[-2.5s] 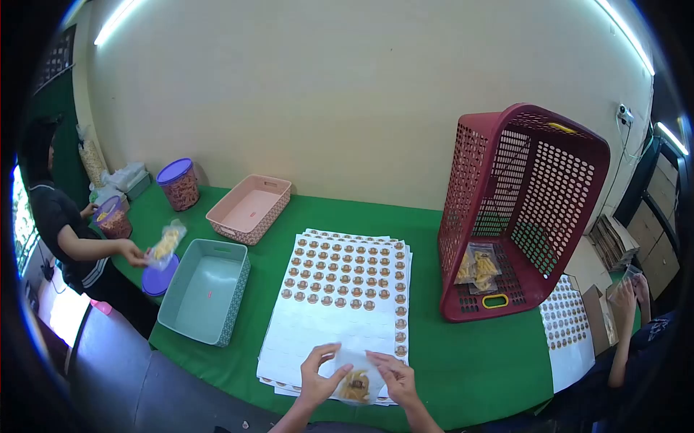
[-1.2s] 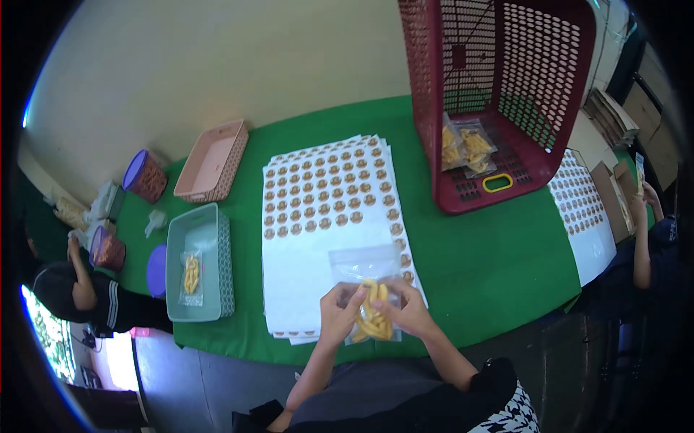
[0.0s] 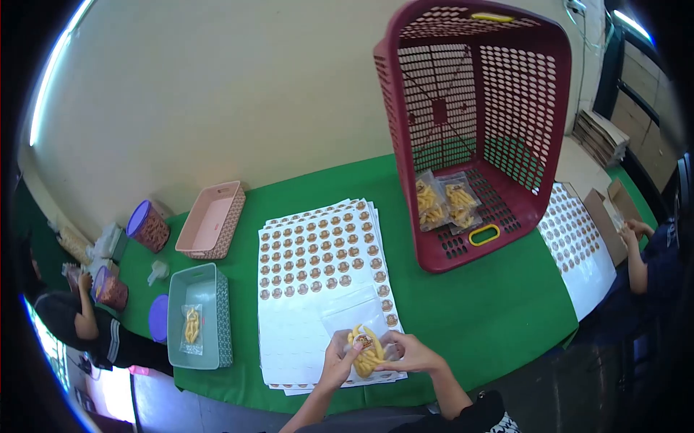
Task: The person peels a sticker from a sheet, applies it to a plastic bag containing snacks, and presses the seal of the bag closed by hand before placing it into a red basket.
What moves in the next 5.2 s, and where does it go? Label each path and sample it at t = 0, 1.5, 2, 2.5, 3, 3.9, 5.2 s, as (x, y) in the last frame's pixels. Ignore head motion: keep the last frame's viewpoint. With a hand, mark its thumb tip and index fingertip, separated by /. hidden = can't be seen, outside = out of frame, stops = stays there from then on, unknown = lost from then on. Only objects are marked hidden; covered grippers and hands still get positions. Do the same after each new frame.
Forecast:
clear zip bag of yellow snacks: (192, 328) (192, 328) (192, 328) (238, 364) (218, 350) (233, 368) (400, 346)
round brown logo sticker: (345, 280) (345, 280) (345, 280) (345, 280) (345, 280) (345, 280) (450, 358)
left hand: (359, 344)/(354, 331) (217, 428)/(215, 424) (164, 411)/(163, 408) (188, 370)/(180, 353) (179, 339)/(177, 324) (189, 364)/(187, 351) (406, 363)/(402, 340)
right hand: (378, 361)/(380, 345) (188, 359)/(187, 355) (184, 361)/(192, 350) (178, 360)/(175, 346) (323, 307)/(332, 295) (328, 307)/(343, 285) (456, 364)/(460, 362)

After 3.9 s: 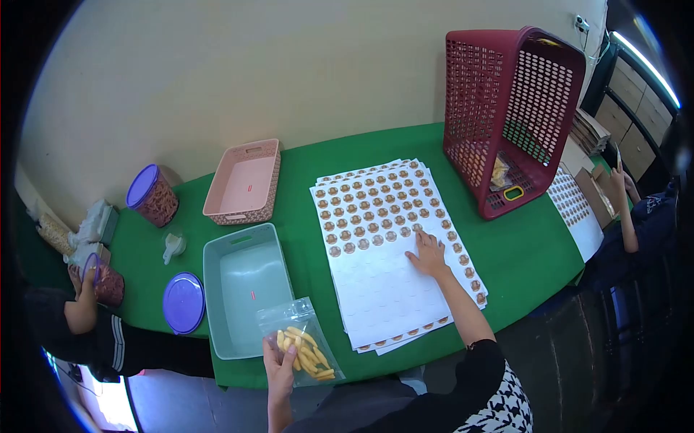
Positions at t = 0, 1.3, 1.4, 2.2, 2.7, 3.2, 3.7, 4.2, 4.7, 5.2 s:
clear zip bag of yellow snacks: (300, 344) (465, 286) (460, 279) (449, 271) (471, 258) (529, 215) (535, 206) (475, 253) (440, 224) (411, 220)
round brown logo sticker: (418, 227) (519, 281) (517, 276) (518, 256) (528, 249) (586, 216) (575, 209) (513, 258) (489, 241) (471, 232)
left hand: (291, 345)/(279, 330) (514, 274)/(503, 259) (509, 271)/(498, 253) (496, 261)/(487, 247) (517, 249)/(510, 234) (573, 204)/(563, 186) (575, 195)/(566, 180) (512, 254)/(501, 243) (480, 239)/(473, 219) (443, 223)/(439, 205)
right hand: (409, 254)/(420, 232) (527, 282)/(528, 281) (526, 278)/(527, 276) (522, 265)/(527, 258) (530, 260)/(536, 255) (587, 222)/(595, 221) (577, 217)/(584, 213) (516, 271)/(520, 267) (500, 256)/(508, 247) (473, 251)/(484, 242)

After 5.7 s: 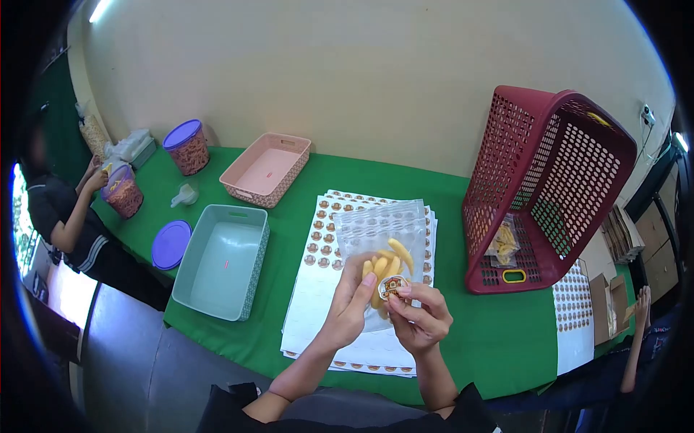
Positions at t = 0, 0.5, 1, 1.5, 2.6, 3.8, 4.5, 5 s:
clear zip bag of yellow snacks: (384, 264) (379, 295) (397, 341) (417, 360) (418, 354) (409, 356) (413, 351) (408, 370)
round brown logo sticker: (395, 289) (386, 307) (390, 340) (402, 357) hidden (400, 353) hidden hidden
left hand: (370, 276)/(377, 257) (376, 302)/(371, 274) (388, 341)/(384, 322) (397, 335)/(394, 326) (401, 332)/(393, 335) (402, 335)/(399, 331) (392, 333)/(397, 320) (392, 339)/(391, 342)
right hand: (384, 303)/(389, 302) (391, 315)/(424, 303) (389, 339)/(386, 326) (402, 357)/(401, 339) (419, 340)/(417, 333) (414, 334)/(412, 326) (428, 342)/(426, 323) (415, 343)/(419, 343)

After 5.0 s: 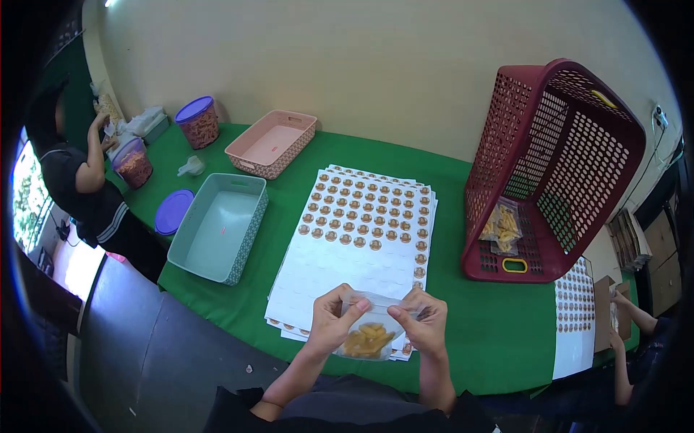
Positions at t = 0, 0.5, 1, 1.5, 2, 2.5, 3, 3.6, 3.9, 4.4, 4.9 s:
clear zip bag of yellow snacks: (369, 330) (397, 315) (406, 336) (525, 321) (523, 296) (498, 197) (514, 233) hidden hidden hidden hidden
clear zip bag of yellow snacks: hidden hidden hidden hidden hidden (223, 244) (223, 244) (223, 244) (222, 249) (197, 227) (243, 268)
round brown logo sticker: hidden hidden (388, 345) (495, 333) (500, 305) hidden hidden hidden hidden hidden hidden
left hand: (365, 303)/(364, 306) (393, 353)/(385, 281) (384, 313)/(384, 316) (496, 332)/(488, 319) (500, 308)/(491, 299) (371, 355)/(368, 349) (271, 400)/(274, 395) (173, 406)/(176, 403) (147, 380)/(150, 377) (154, 279)/(156, 275) (224, 270)/(237, 265)
right hand: (391, 311)/(395, 312) (409, 314)/(404, 306) (398, 316)/(396, 315) (521, 300)/(519, 302) (502, 298)/(497, 297) (513, 255)/(510, 245) (371, 363)/(383, 342) (200, 291)/(202, 282) (188, 262)/(213, 258) (180, 243)/(192, 228) (242, 287)/(245, 281)

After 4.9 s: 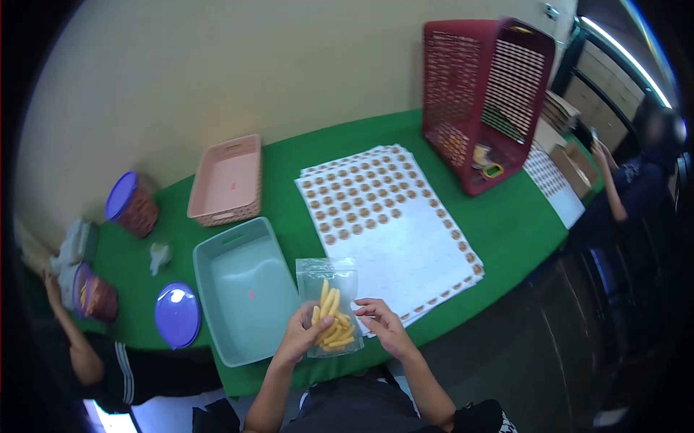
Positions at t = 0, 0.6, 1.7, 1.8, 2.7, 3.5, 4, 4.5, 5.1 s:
clear zip bag of yellow snacks: (330, 309) (347, 280) (348, 286) (352, 287) (378, 288) (406, 233) (421, 243) (431, 252) (384, 259)
round brown logo sticker: (396, 213) (396, 213) (396, 213) (396, 213) (412, 198) (442, 235) (453, 246) (447, 260) (400, 266)
left hand: (334, 321)/(332, 308) (357, 282)/(349, 277) (366, 285)/(357, 281) (371, 288)/(361, 283) (382, 283)/(379, 285) (425, 238)/(405, 224) (447, 252)/(424, 239) (450, 252)/(435, 244) (402, 259)/(385, 248)
right hand: (364, 319)/(356, 314) (409, 248)/(409, 231) (402, 225)/(410, 201) (406, 224)/(418, 197) (411, 199)/(415, 191) (445, 246)/(450, 234) (456, 259)/(461, 249) (456, 256)/(440, 221) (558, 293)/(530, 294)

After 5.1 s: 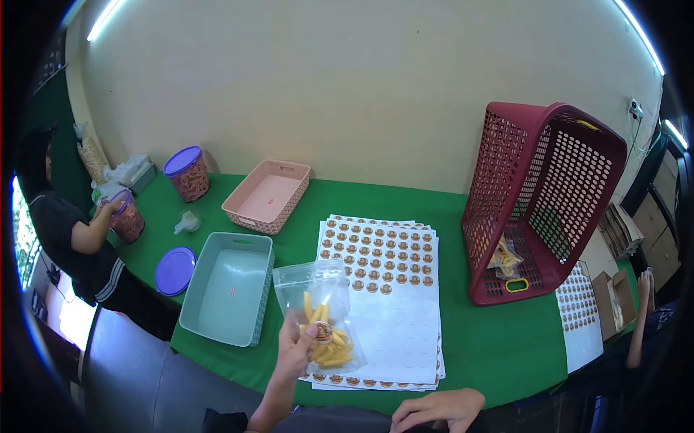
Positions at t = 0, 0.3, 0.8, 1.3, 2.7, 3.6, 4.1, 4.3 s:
clear zip bag of yellow snacks: (320, 320) (309, 316) (343, 321) (350, 328) (331, 324) (354, 347) (336, 380) (321, 383)
round brown logo sticker: (321, 332) (310, 327) (348, 332) (349, 338) (337, 334) (352, 355) (326, 392) (308, 399)
left hand: (314, 326)/(313, 310) (302, 323)/(297, 303) (341, 329)/(338, 315) (344, 328)/(344, 324) (322, 325)/(325, 317) (345, 343)/(350, 338) (337, 356)/(339, 358) (314, 361)/(316, 367)
right hand: outside/(402, 432) outside (363, 354)/(392, 313) (361, 322)/(365, 313) outside (361, 347)/(359, 337) (344, 358)/(343, 356) (336, 371)/(338, 370)

